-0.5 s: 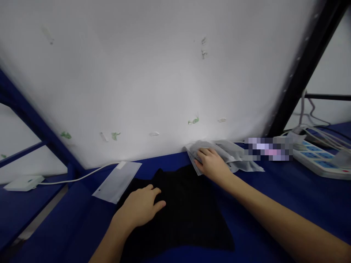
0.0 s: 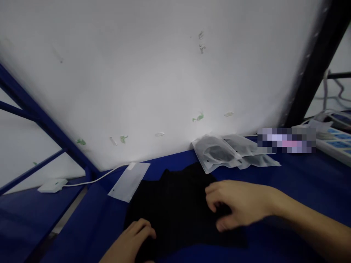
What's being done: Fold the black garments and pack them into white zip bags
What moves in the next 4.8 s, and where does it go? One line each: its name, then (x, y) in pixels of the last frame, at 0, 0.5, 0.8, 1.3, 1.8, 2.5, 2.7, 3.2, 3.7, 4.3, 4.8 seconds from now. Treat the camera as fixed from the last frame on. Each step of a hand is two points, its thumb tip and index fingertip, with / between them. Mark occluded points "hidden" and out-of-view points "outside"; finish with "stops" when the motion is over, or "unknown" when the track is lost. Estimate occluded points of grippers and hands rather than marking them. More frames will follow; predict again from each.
black garment: (181, 208) (178, 204) (183, 203) (181, 203) (178, 198) (168, 206) (168, 207) (184, 196) (185, 199) (188, 200) (181, 210)
left hand: (147, 260)/(157, 240) (134, 232)/(138, 226) (143, 211)/(142, 215) (166, 184)/(166, 174) (161, 183)/(164, 182) (130, 215)/(123, 229) (128, 219)/(126, 227) (190, 219)/(195, 203) (152, 214)/(176, 203) (196, 201)/(205, 203) (142, 181)/(139, 178)
right hand: (222, 228)/(214, 214) (239, 217)/(232, 223) (218, 186)/(219, 189) (199, 171)/(194, 171) (207, 171)/(202, 171) (210, 201)/(194, 195) (209, 202)/(192, 196) (209, 203)/(192, 196) (207, 202)/(193, 194) (198, 167)/(192, 166) (187, 211)/(175, 191)

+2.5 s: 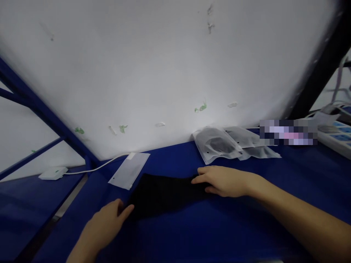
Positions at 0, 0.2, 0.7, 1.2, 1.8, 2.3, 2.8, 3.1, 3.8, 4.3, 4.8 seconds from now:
black garment: (167, 194) (167, 194) (183, 184) (184, 187) (187, 188) (180, 197) (187, 201) (184, 202) (187, 195) stops
white zip bag with label: (129, 170) (129, 170) (129, 170) (129, 170) (129, 170) (129, 168) (131, 169) (130, 169) (171, 162) (174, 163) (180, 163)
left hand: (130, 201)/(124, 214) (128, 205)/(126, 212) (189, 205)/(194, 191) (152, 200)/(175, 191) (195, 189)/(204, 191) (141, 170)/(139, 167) (138, 171)/(138, 174) (138, 173)/(138, 175) (167, 169)/(165, 170) (161, 170)/(162, 174) (170, 177)/(171, 179)
right hand: (209, 189)/(193, 184) (208, 190)/(191, 184) (208, 191)/(191, 185) (206, 190)/(193, 183) (199, 157)/(192, 156) (186, 198)/(175, 180) (194, 202)/(182, 181) (192, 215)/(180, 174) (186, 169)/(177, 158) (188, 164)/(187, 165) (176, 179)/(173, 177)

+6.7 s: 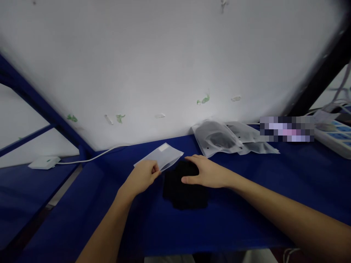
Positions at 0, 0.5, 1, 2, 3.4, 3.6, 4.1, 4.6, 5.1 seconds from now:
black garment: (185, 186) (192, 205) (196, 184) (187, 175) (174, 172) (179, 185) (182, 213) (180, 210) (168, 193)
white zip bag with label: (160, 159) (160, 160) (171, 159) (174, 164) (175, 171) (179, 187) (183, 217) (182, 215) (168, 197)
left hand: (160, 172)/(158, 175) (167, 170)/(160, 176) (172, 168)/(168, 173) (181, 169)/(181, 175) (181, 177)/(185, 162) (186, 183)/(191, 170) (180, 166)/(183, 168) (172, 161)/(173, 167) (156, 155)/(158, 158)
right hand: (183, 179)/(184, 163) (198, 203)/(189, 192) (195, 177)/(186, 173) (182, 174)/(181, 166) (196, 157)/(191, 149) (193, 157)/(188, 155) (182, 166)/(183, 170) (185, 178)/(188, 181) (189, 191)/(194, 195)

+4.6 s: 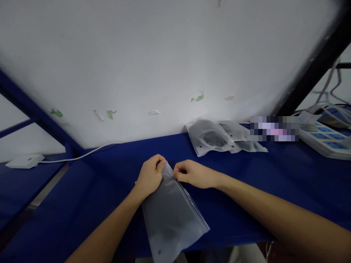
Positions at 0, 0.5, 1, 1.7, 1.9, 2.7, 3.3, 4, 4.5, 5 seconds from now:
black garment: (170, 212) (158, 193) (160, 189) (208, 125) (215, 127) (214, 132) (214, 122) (167, 168) (163, 161) (161, 160)
white zip bag with label: (172, 215) (159, 197) (162, 192) (208, 126) (213, 127) (213, 132) (214, 122) (165, 161) (163, 159) (161, 158)
left hand: (164, 160)/(165, 166) (148, 154)/(150, 157) (146, 151)/(148, 155) (149, 153)/(149, 146) (151, 155)/(153, 150) (161, 166)/(165, 165) (159, 165)/(163, 163) (171, 181)/(174, 156) (155, 174)/(168, 154) (170, 173)/(174, 168)
right hand: (176, 177)/(180, 181) (180, 191)/(185, 194) (173, 189)/(171, 187) (218, 126)/(219, 112) (227, 122)/(223, 117) (208, 145)/(212, 124) (228, 122)/(220, 118) (174, 168)/(170, 163) (182, 169)/(184, 171) (179, 166)/(175, 166)

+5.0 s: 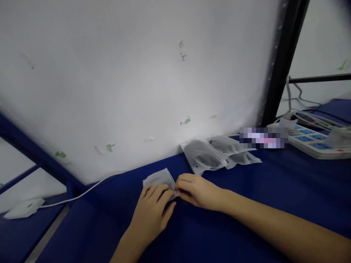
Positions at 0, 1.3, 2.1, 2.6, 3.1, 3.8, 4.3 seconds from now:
black garment: (161, 188) (172, 229) (178, 207) (179, 206) (181, 192) (185, 187) (175, 183)
white zip bag with label: (161, 186) (171, 222) (169, 234) (177, 231) (176, 215) (131, 203) (125, 205)
left hand: (171, 202)/(175, 196) (181, 240)/(187, 240) (172, 208)/(182, 208) (175, 207)/(171, 180) (150, 194)/(150, 195) (121, 187)/(127, 183) (180, 206)/(170, 177)
right hand: (179, 193)/(176, 193) (183, 185)/(185, 188) (176, 216)/(168, 204) (180, 210)/(179, 202) (182, 194)/(181, 184) (188, 183)/(186, 173) (179, 176)/(174, 174)

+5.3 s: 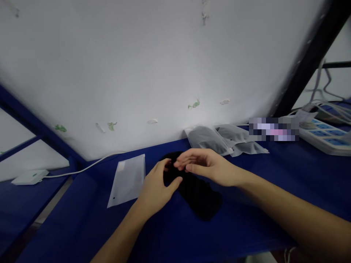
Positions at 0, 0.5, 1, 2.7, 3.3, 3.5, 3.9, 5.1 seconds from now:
black garment: (191, 187) (180, 176) (193, 182) (195, 171) (195, 193) (189, 205) (179, 200) (177, 186)
left hand: (177, 178)/(171, 160) (136, 156)/(140, 158) (139, 160)/(141, 167) (116, 189)/(112, 192) (150, 177)/(149, 180) (143, 186)/(139, 192) (157, 197)/(161, 183) (117, 224)/(135, 200)
right hand: (186, 168)/(180, 162) (218, 173)/(210, 177) unknown

